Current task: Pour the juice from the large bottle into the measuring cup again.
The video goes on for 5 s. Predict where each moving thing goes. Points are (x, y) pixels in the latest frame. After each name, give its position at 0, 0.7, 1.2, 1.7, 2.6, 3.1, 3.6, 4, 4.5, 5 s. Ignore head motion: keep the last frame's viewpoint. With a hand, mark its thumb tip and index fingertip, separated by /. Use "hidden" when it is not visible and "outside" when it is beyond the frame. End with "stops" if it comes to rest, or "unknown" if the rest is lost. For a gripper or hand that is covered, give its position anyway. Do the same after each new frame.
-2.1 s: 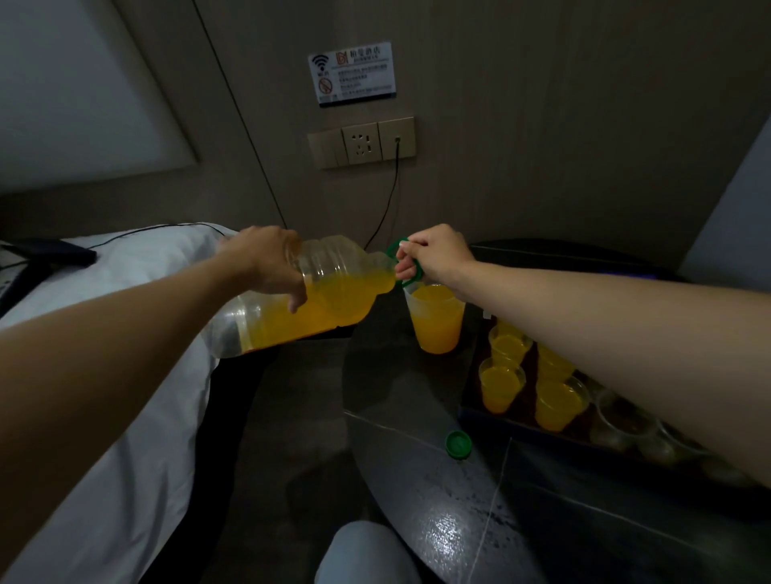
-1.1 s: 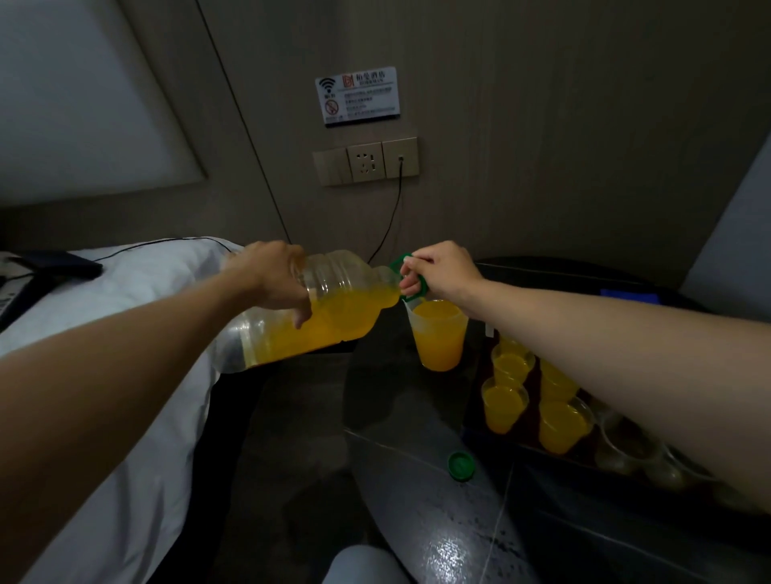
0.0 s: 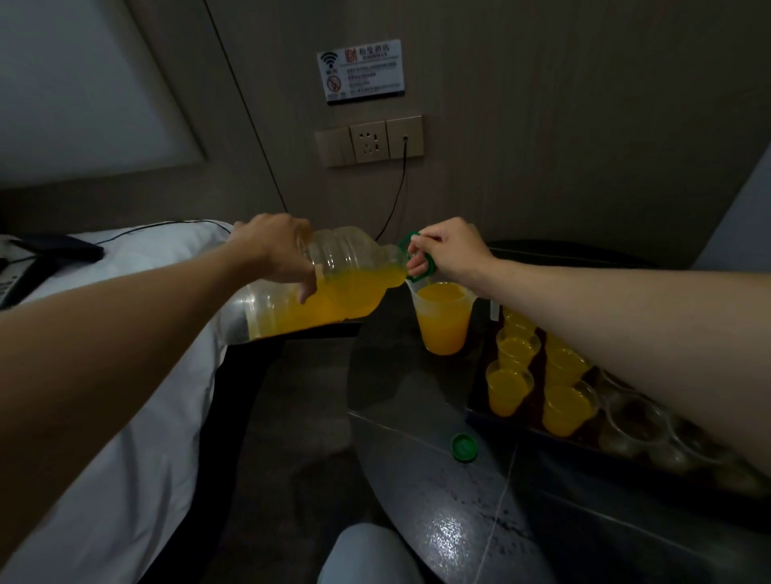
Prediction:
large clear juice bottle with green handle: (313, 283) (315, 273) (314, 272) (314, 270) (314, 267) (317, 272) (340, 300) (383, 332) (403, 367) (399, 370)
left hand: (314, 298)/(310, 250) (316, 285)/(313, 239) (317, 284)/(316, 234) (316, 281)/(314, 230) (316, 278)/(315, 227) (319, 286)/(313, 228) (350, 325)/(317, 268) (403, 363)/(355, 320) (420, 407)/(374, 359) (424, 421)/(369, 367)
right hand: (416, 237)/(413, 256) (419, 229)/(415, 248) (419, 233)/(416, 251) (417, 232)/(414, 249) (418, 234)/(413, 251) (419, 225)/(415, 242) (421, 193)/(418, 215) (396, 240)/(382, 217) (462, 314)/(454, 282) (463, 457)/(448, 421)

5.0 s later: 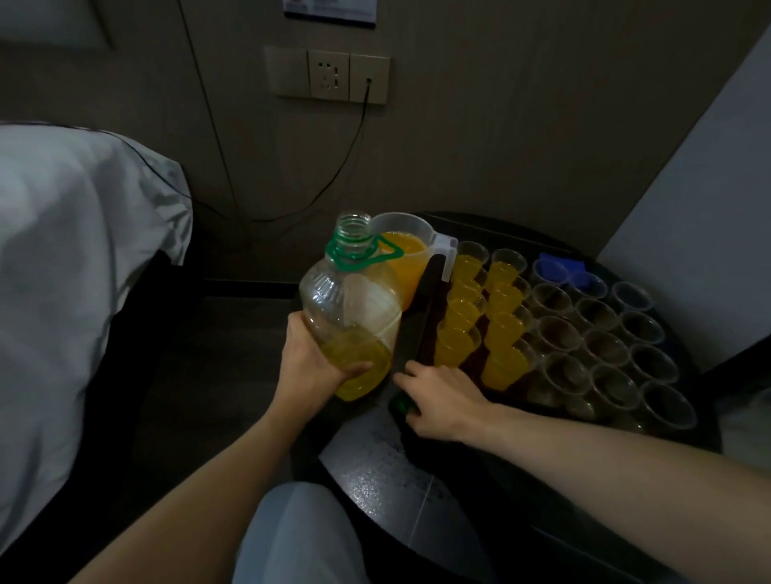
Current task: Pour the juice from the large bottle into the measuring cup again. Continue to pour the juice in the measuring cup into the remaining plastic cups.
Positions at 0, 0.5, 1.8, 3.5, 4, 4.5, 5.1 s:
large clear juice bottle with green handle: (353, 318) (354, 320) (363, 327) hidden (366, 334) (353, 322) (353, 322)
green bottle cap: (401, 407) (399, 396) (356, 226) hidden hidden (357, 231) (357, 231)
left hand: (377, 370)/(318, 314) (377, 357)/(282, 300) (391, 278)/(343, 245) unknown
right hand: (409, 408)/(395, 375) (401, 403)/(396, 379) (347, 234)/(338, 187) (320, 207)/(369, 223) (336, 213)/(357, 213) (357, 175)/(386, 187) (558, 101)/(507, 133)

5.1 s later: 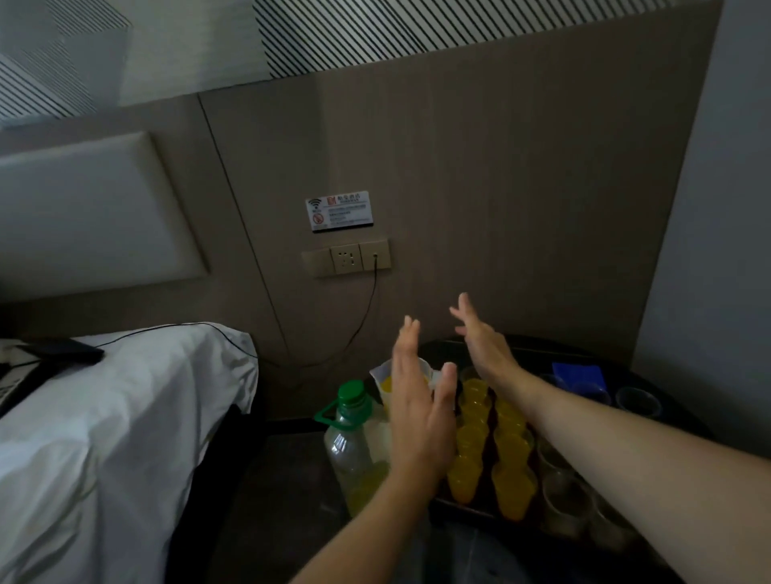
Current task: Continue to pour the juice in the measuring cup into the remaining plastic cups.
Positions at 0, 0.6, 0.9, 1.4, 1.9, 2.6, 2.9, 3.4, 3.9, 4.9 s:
clear plastic measuring cup: (388, 385) (388, 385) (406, 376) (404, 377) (400, 355) (548, 355) (639, 366) (691, 368) (665, 359) (638, 361)
left hand: (454, 361)/(421, 314) (403, 388)/(378, 398) (393, 393)/(376, 398) (394, 393)/(374, 395) (390, 370)/(368, 365) (492, 348)/(505, 350) (560, 357)/(578, 353) (622, 364)/(626, 364) (622, 352)/(598, 355) (604, 360)/(584, 355)
right hand: (463, 294)/(450, 305) (431, 340)/(431, 353) (416, 363)/(421, 372) (419, 366)/(414, 368) (420, 339)/(416, 340) (561, 308)/(554, 309) (645, 315)/(635, 320) (702, 322)/(700, 328) (683, 317)/(683, 327) (656, 314)/(657, 324)

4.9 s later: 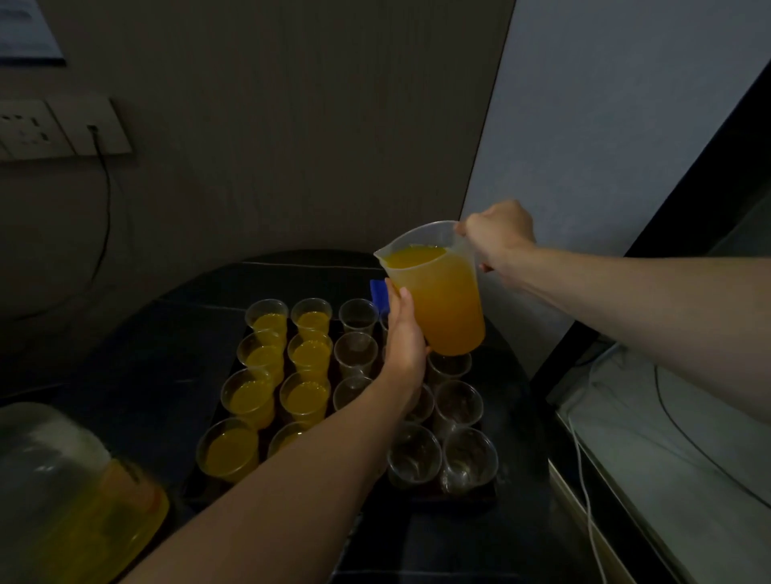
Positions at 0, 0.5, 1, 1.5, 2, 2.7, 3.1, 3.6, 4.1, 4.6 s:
clear plastic measuring cup: (436, 289) (434, 295) (434, 298) (434, 299) (434, 301) (435, 306) stops
left hand: (406, 283)/(389, 275) (402, 285)/(386, 280) (403, 291)/(386, 286) (400, 291)/(386, 287) (401, 294)/(387, 290) (401, 301)/(390, 300) (401, 302)/(388, 301) (403, 301)/(390, 300) (399, 302)/(388, 299) (394, 304)/(382, 296)

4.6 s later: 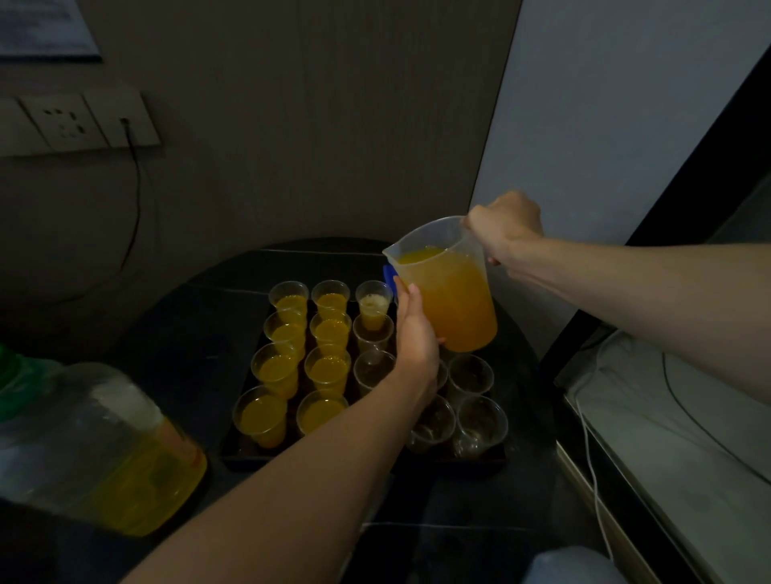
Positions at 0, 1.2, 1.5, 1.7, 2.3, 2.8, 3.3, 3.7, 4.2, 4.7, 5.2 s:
clear plastic measuring cup: (446, 285) (459, 309) (458, 313) (461, 316) (464, 317) (465, 320) (464, 318) (463, 319) (461, 321) stops
left hand: (411, 280)/(399, 274) (423, 306)/(404, 297) (424, 310)/(404, 301) (425, 314)/(407, 304) (426, 314)/(407, 305) (428, 318)/(409, 308) (427, 315)/(409, 309) (427, 315)/(412, 314) (423, 318)/(408, 315) stops
right hand: (473, 213)/(473, 226) (480, 226)/(485, 241) (481, 233)/(486, 246) (479, 235)/(486, 247) (484, 235)/(489, 248) (480, 235)/(487, 249) (480, 231)/(488, 245) (479, 233)/(486, 247) (473, 233)/(481, 246) stops

